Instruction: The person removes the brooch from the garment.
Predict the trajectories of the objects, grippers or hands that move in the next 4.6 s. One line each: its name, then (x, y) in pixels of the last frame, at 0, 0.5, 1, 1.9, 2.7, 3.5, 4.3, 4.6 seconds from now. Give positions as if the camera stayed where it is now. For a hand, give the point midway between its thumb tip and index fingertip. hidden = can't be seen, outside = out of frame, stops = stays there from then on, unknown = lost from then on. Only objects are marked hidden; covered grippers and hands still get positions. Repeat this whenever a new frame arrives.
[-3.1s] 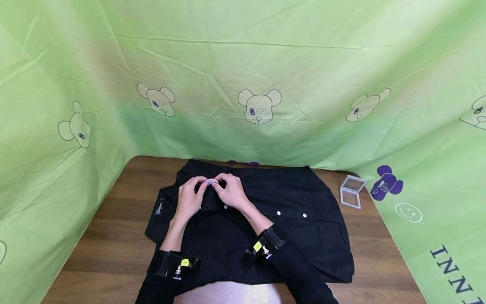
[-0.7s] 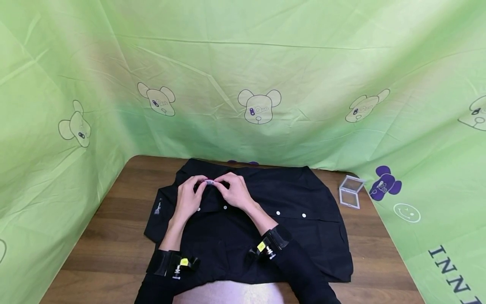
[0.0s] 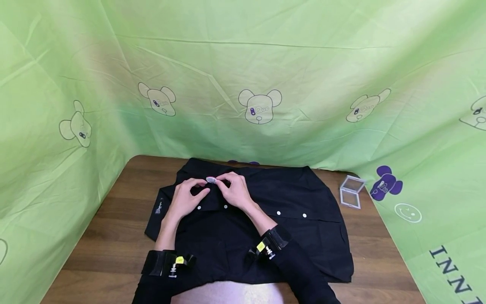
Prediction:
round red pin badge with white back: (212, 180) (212, 180) (212, 181) (215, 180) (234, 180) (253, 183) (260, 182) (264, 180)
left hand: (211, 187) (211, 188) (210, 187) (209, 188) (209, 190) (233, 185) (248, 187) (247, 187)
right hand: (218, 182) (218, 182) (218, 182) (221, 181) (242, 181) (262, 185) (269, 185) (274, 183)

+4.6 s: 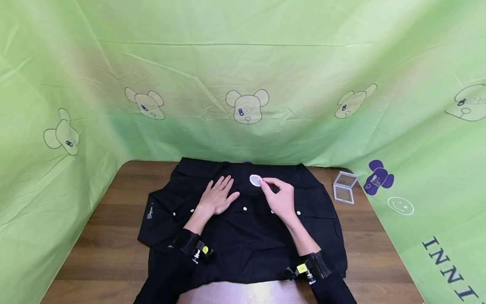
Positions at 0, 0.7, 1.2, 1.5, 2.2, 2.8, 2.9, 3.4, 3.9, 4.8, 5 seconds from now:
left hand: (240, 187) (247, 176) (251, 179) (252, 184) (251, 188) stops

